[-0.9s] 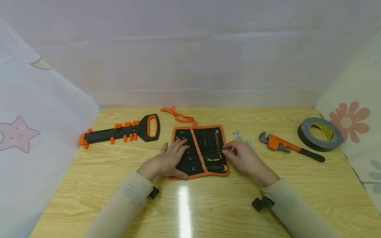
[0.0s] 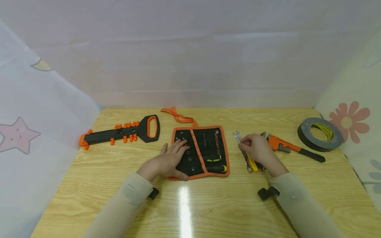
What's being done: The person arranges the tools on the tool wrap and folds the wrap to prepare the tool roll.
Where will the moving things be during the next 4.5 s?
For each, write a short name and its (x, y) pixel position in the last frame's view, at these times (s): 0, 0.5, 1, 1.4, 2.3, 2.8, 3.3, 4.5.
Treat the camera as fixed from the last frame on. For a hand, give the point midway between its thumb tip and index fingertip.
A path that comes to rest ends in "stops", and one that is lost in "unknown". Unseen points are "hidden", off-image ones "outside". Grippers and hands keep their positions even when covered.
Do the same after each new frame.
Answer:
large silver combination wrench: (243, 151) (244, 151) (242, 151) (243, 150) (243, 146) (239, 145) (237, 144) (220, 148)
right hand: (234, 145) (235, 146) (234, 147) (234, 146) (236, 141) (232, 141) (229, 139) (216, 148)

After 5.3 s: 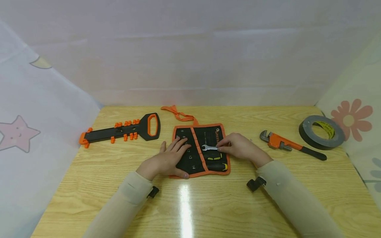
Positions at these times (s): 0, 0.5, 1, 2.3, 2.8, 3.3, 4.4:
large silver combination wrench: (219, 149) (218, 148) (214, 148) (210, 149) (214, 150) (214, 150) (207, 149)
right hand: (212, 149) (213, 148) (210, 149) (205, 149) (218, 146) (226, 151) (216, 149)

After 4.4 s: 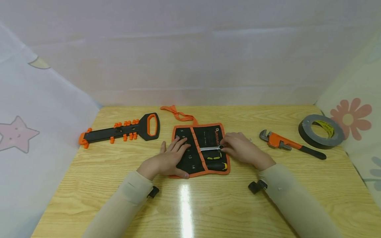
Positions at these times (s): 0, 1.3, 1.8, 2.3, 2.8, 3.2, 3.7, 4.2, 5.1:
yellow-handled screwdriver: (256, 163) (256, 163) (256, 163) (256, 163) (251, 154) (251, 153) (247, 153) (247, 151) (237, 143)
right hand: (216, 148) (218, 145) (230, 148) (238, 150) (247, 156) (248, 159) (245, 161) (246, 158) (239, 147)

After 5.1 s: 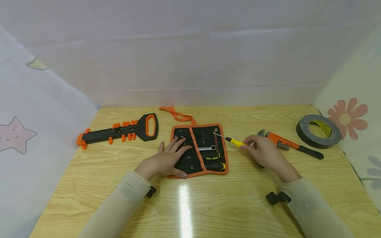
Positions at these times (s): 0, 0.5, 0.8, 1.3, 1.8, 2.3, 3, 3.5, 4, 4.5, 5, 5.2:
yellow-handled screwdriver: (235, 142) (227, 141) (222, 141) (218, 142) (214, 140) (209, 140) (205, 141) (204, 141) stops
right hand: (237, 147) (229, 143) (224, 144) (220, 144) (218, 141) (213, 139) (208, 140) (207, 138) (204, 138) stops

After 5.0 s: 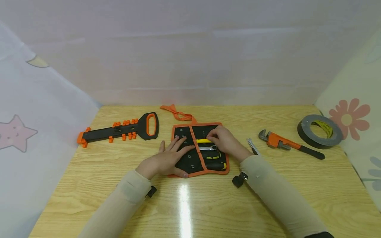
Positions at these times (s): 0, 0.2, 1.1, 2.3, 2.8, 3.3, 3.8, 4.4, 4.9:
thin black screwdriver: (254, 151) (254, 151) (254, 151) hidden (256, 154) (255, 155) (253, 151) (243, 143) (229, 138)
right hand: (202, 139) (203, 139) (208, 138) (243, 151) (253, 160) (254, 163) (251, 157) (242, 145) (228, 140)

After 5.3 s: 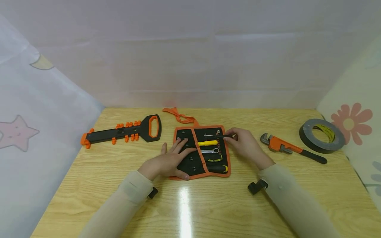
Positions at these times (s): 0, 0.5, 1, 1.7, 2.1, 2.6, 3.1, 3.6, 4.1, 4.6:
thin black screwdriver: (221, 136) (213, 137) (207, 138) (204, 139) stops
right hand: (219, 138) (211, 135) (207, 135) (203, 136) (201, 136) (197, 137) (198, 137) (212, 138) (232, 146) (247, 152)

